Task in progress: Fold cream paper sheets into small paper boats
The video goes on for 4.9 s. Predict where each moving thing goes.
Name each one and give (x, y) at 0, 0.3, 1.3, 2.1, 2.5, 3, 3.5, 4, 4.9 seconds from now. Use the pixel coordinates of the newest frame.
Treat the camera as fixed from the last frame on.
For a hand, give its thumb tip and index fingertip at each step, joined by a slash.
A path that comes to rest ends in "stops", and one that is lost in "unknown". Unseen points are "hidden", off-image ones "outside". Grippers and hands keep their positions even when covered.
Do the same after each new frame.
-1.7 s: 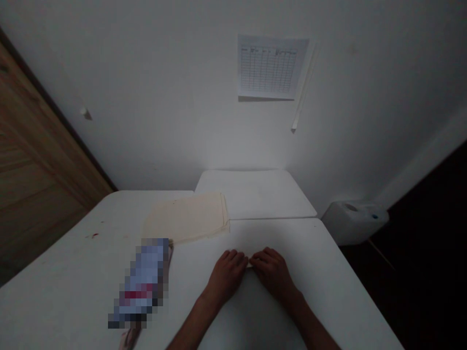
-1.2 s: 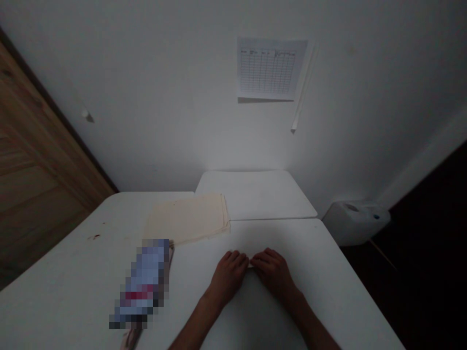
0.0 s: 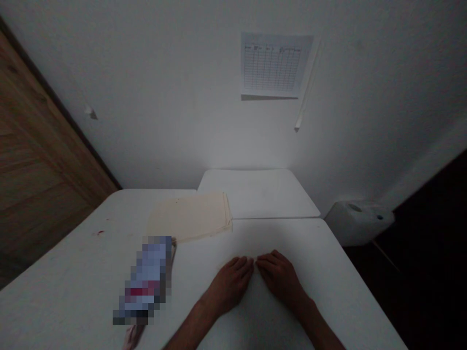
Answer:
folded cream paper boat: (254, 262) (251, 263) (246, 264) (245, 264) (244, 263) (252, 265) (249, 264) (242, 265) (241, 264)
left hand: (246, 278)/(257, 268) (245, 281)/(257, 268) (239, 282)/(234, 258) (233, 291)/(231, 263) (228, 289)/(233, 267) (251, 291)/(254, 262) (245, 295)/(247, 264) (238, 296)/(240, 266) (229, 292)/(229, 266)
right hand: (261, 266)/(255, 265) (261, 267)/(253, 264) (261, 268)/(254, 265) (263, 268)/(255, 265) (262, 267)/(254, 264) (268, 272)/(256, 266) (280, 283)/(268, 273) (258, 279)/(249, 263) (271, 285)/(266, 265)

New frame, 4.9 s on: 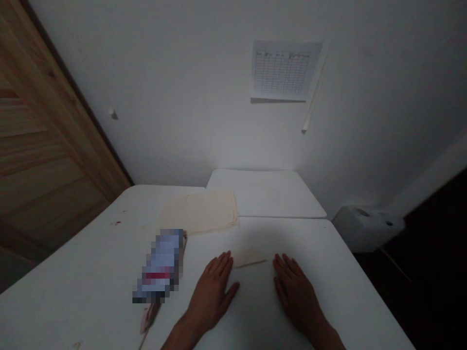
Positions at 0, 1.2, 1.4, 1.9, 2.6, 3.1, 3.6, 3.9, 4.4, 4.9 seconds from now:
folded cream paper boat: (249, 258) (247, 256) (249, 259) (249, 255) (249, 263) (245, 274) (244, 270) (243, 264) (234, 250) (242, 244)
left hand: (237, 283)/(237, 259) (244, 248)/(246, 245) (248, 249)/(249, 251) (244, 246)/(245, 255) (243, 247)/(240, 240) (244, 247)/(240, 243) (240, 244)/(241, 243) (233, 243)/(235, 241) (220, 241)/(219, 235) (226, 242)/(226, 238)
right hand: (278, 280)/(273, 261) (254, 245)/(251, 241) (254, 245)/(253, 242) (256, 245)/(255, 247) (253, 253)/(252, 259) (251, 262)/(249, 265) (252, 258)/(249, 262) (251, 256)/(249, 256) (249, 258)/(244, 255) (256, 249)/(254, 249)

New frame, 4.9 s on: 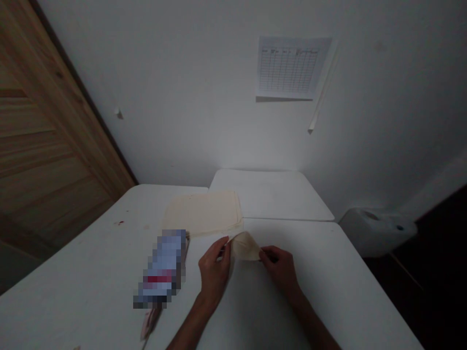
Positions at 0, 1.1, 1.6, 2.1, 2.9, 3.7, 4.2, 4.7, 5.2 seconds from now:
folded cream paper boat: (245, 247) (250, 253) (251, 251) (252, 250) (254, 257) (251, 258) (251, 257) (242, 248) (242, 243)
left hand: (229, 245)/(229, 240) (236, 254)/(238, 244) (234, 248)/(229, 259) (235, 249)/(232, 260) (240, 251)/(236, 248) (245, 251)/(246, 261) (245, 251)/(246, 260) (236, 245)/(238, 251) (235, 244)/(237, 249)
right hand: (260, 253)/(258, 252) (266, 253)/(261, 247) (268, 249)/(266, 244) (270, 246)/(273, 256) (267, 248)/(271, 258) (261, 251)/(259, 259) (261, 250)/(258, 255) (256, 273)/(248, 263) (251, 269)/(247, 271)

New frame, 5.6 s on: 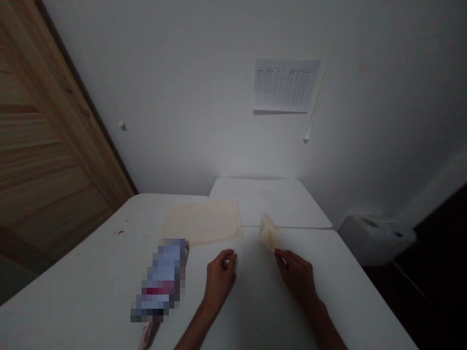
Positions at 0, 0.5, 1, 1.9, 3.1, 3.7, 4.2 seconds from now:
folded cream paper boat: (269, 233) (300, 230) stops
cream paper sheet: (202, 222) (202, 222) (202, 222) (202, 222) (201, 223) (232, 246) (243, 258)
left hand: (237, 254)/(236, 253) (239, 258)/(239, 256) (239, 259)/(241, 257) (228, 242)/(229, 238) (230, 236)/(233, 236) (253, 278)/(259, 271) (267, 297)/(273, 292)
right hand: (278, 256)/(275, 253) (302, 248)/(300, 242) (304, 248)/(303, 242) (290, 258)/(286, 251) (285, 260)/(281, 255) (282, 254)/(278, 254) (278, 258)/(279, 251)

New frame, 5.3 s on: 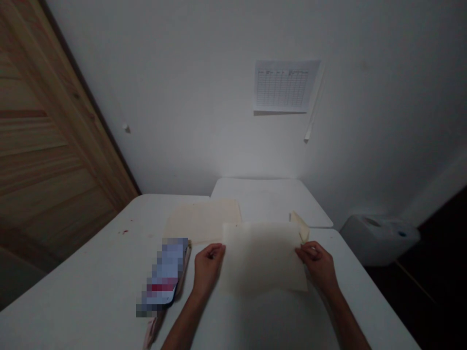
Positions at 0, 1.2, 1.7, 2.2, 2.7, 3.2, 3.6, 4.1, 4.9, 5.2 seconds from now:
cream paper sheet: (263, 257) (256, 264) (260, 269) stops
left hand: (226, 246)/(225, 247) (234, 251)/(234, 256) (239, 252)/(239, 256) (242, 253)/(244, 259) (251, 263)/(247, 269) (250, 261)/(250, 266) (249, 260)/(249, 270) (252, 262)/(250, 273) stops
right hand: (297, 250)/(303, 251) (277, 256)/(281, 239) (272, 252)/(272, 240) (266, 245)/(269, 237) (265, 248)/(270, 241) (271, 243)/(267, 241) (277, 241)/(268, 242) (270, 244)/(268, 246) (276, 244)/(272, 241) (269, 246)/(269, 239)

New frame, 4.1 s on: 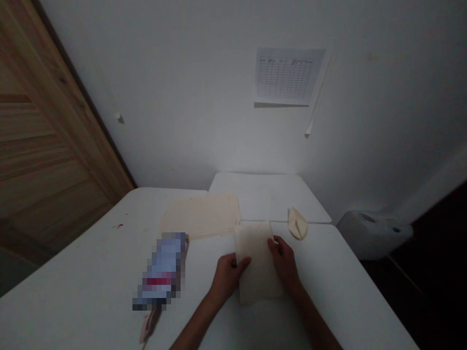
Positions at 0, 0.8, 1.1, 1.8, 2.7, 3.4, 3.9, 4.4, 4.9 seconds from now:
cream paper sheet: (257, 263) (256, 263) (257, 262) (260, 255) (263, 264) (261, 278) (262, 280) stops
left hand: (251, 257)/(248, 268) (253, 260)/(249, 270) (252, 258)/(250, 269) (253, 263)/(254, 255) (249, 256)/(250, 267) (242, 249)/(239, 257) (241, 248)/(240, 261) (242, 249)/(242, 259) (241, 250)/(238, 243)
right hand: (269, 240)/(266, 241) (275, 240)/(271, 237) (268, 241)/(268, 235) (264, 249)/(268, 244) (271, 242)/(270, 237) (263, 251)/(262, 244) stops

